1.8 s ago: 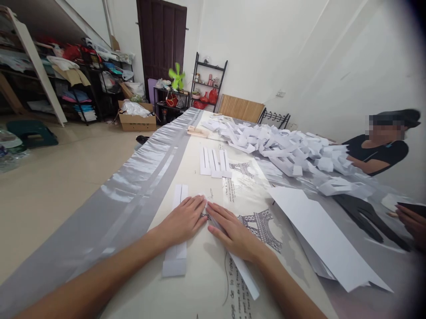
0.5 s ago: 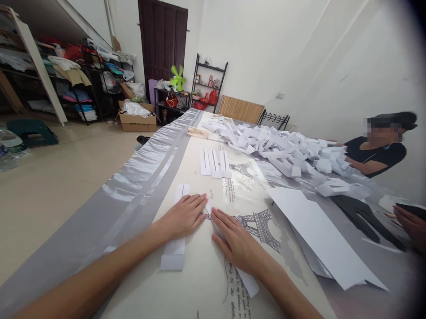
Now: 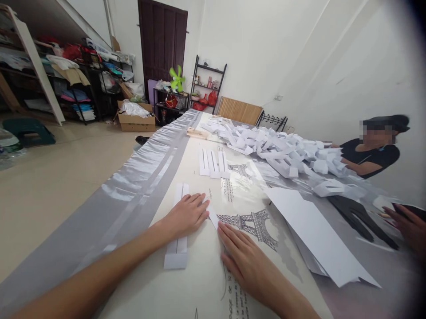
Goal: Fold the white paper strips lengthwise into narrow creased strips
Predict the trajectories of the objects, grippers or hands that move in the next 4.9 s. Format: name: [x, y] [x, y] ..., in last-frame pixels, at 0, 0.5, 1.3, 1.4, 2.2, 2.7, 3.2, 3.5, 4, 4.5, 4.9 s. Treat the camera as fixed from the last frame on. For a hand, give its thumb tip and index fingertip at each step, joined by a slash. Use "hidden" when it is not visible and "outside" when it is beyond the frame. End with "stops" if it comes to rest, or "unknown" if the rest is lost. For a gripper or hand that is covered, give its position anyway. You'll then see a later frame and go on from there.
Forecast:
narrow folded white paper strip: [225, 244] [227, 243] [232, 248] [233, 249] [234, 252] [232, 249] [233, 251] [230, 247] [231, 248] [229, 243] [226, 236]
left hand: [209, 212]/[211, 203] [216, 216]/[211, 206] [215, 216]/[212, 205] [215, 216]/[212, 205] [225, 228]/[212, 203] [225, 228]/[212, 202] [224, 228]/[212, 203] [226, 228]/[212, 203] [220, 220]/[211, 203] [215, 204]/[211, 202] [205, 202]/[207, 198]
right hand: [225, 254]/[215, 229] [242, 287]/[234, 257] [256, 292]/[246, 279] [256, 290]/[245, 278] [254, 292]/[244, 292] [237, 266]/[249, 289] [260, 303]/[259, 313] [229, 238]/[226, 236] [229, 239]/[221, 230] [228, 237]/[224, 238] [226, 235]/[225, 233]

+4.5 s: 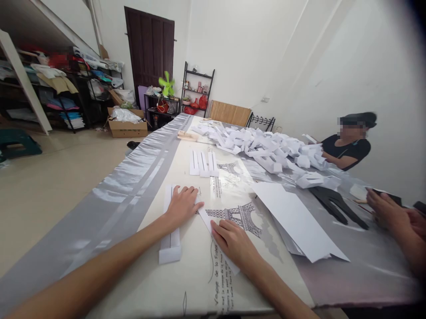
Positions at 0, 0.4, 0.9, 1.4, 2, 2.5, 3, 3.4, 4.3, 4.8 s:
narrow folded white paper strip: [216, 234] [214, 229] [207, 200] [194, 220] [195, 222] [198, 228] [193, 225] [187, 217] [186, 214] [187, 211]
folded white paper strip with upturned end: [171, 223] [171, 223] [171, 223] [171, 223] [171, 223] [179, 219] [177, 216] [173, 209] [168, 208] [168, 208]
left hand: [203, 200]/[199, 199] [193, 199]/[196, 195] [189, 186]/[191, 187] [196, 198]/[193, 198] [185, 192]/[182, 191] [191, 207]/[192, 200] [191, 207]/[191, 196] [186, 200]/[188, 191] stops
right hand: [215, 228]/[211, 230] [214, 228]/[212, 225] [202, 197]/[203, 196] [195, 208]/[195, 209] [195, 214]/[199, 200] [200, 217]/[194, 214] [197, 247]/[191, 218] [188, 257]/[181, 248] [186, 244]/[184, 253] [184, 238]/[183, 247]

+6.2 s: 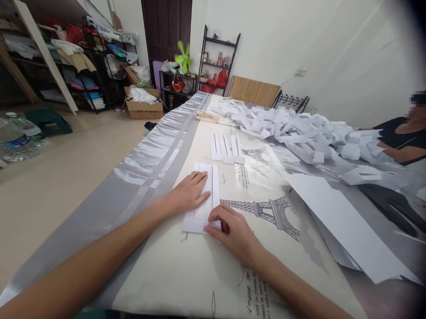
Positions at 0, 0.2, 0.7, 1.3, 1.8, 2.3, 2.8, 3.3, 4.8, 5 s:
narrow folded white paper strip: [212, 198] [212, 196] [211, 196] [211, 197] [211, 197] [213, 198] [212, 198] [210, 198] [220, 189] [219, 189]
left hand: [209, 192]/[211, 178] [211, 191]/[213, 177] [210, 223]/[217, 211] [210, 224]/[219, 210] [211, 232]/[219, 210] [208, 234]/[219, 208] [207, 235]/[218, 208] [208, 235]/[221, 207] [222, 212]/[236, 211] [226, 212]/[235, 213]
right hand: [209, 227]/[212, 226] [209, 227]/[214, 225] [210, 228]/[220, 230] [217, 233]/[216, 237] [223, 240]/[223, 250] [227, 238]/[233, 253] [227, 238]/[233, 251] [223, 231]/[217, 236] [245, 213]/[238, 217] [247, 210]/[240, 215]

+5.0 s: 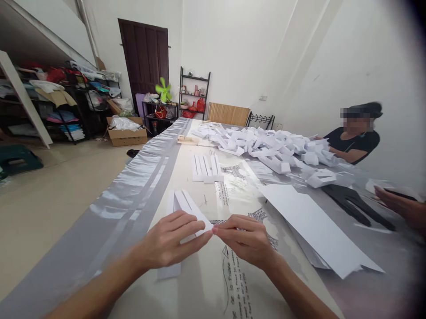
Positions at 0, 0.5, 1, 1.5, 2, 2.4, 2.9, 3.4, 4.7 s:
narrow folded white paper strip: [194, 213] [177, 183] [173, 173] [189, 166] stops
folded white paper strip with upturned end: [173, 233] [173, 233] [173, 233] [176, 209] [179, 238] [182, 242] stops
wide white paper strip: [311, 227] [311, 227] [317, 225] [316, 224] [292, 203] [230, 232] [230, 251] [229, 255] [224, 257]
left hand: [202, 234]/[209, 234] [173, 200]/[181, 196] [170, 193]/[171, 190] [190, 186]/[188, 179] [181, 204]/[192, 195] [181, 204]/[190, 194] [205, 236]/[207, 226] [202, 239]/[205, 229] [198, 234]/[194, 234]
right hand: [220, 230]/[213, 236] [250, 201]/[251, 184] [284, 202]/[280, 207] [283, 203]/[278, 205] [286, 184]/[280, 182] [232, 207]/[231, 215] [224, 217]/[223, 217] [213, 235]/[204, 217] [206, 243]/[196, 222]

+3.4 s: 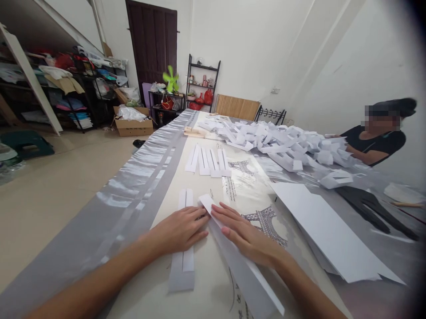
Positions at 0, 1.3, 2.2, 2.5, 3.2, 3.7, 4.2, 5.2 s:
wide white paper strip: [236, 253] [230, 252] [234, 256] [234, 256] [240, 261] [238, 261] [246, 272] [240, 234]
left hand: [209, 233]/[211, 224] [204, 228]/[200, 227] [205, 221]/[208, 208] [205, 221]/[208, 208] [212, 217]/[215, 204] [226, 224]/[214, 204] [229, 230]/[214, 205] [214, 218]/[218, 220]
right hand: [221, 231]/[211, 211] [212, 238]/[203, 216] [220, 231]/[206, 213] [219, 232]/[206, 213] [223, 235]/[209, 219] [250, 276]/[234, 253] [275, 318]/[261, 300] [222, 219]/[221, 222]

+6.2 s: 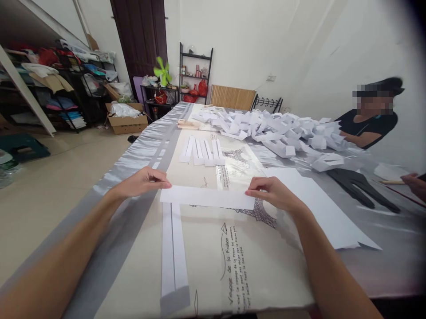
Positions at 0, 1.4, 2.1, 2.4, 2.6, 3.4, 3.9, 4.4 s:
wide white paper strip: [207, 198] [225, 227] [226, 229] stops
left hand: [171, 187]/[165, 192] [205, 206]/[204, 201] [206, 209]/[203, 201] [206, 209]/[202, 202] [207, 209]/[202, 197] [201, 205]/[205, 193] stops
right hand: [247, 192]/[253, 198] [217, 204]/[218, 204] [212, 206]/[207, 196] [210, 204]/[201, 196] [208, 210]/[198, 192] [207, 212]/[195, 196] stops

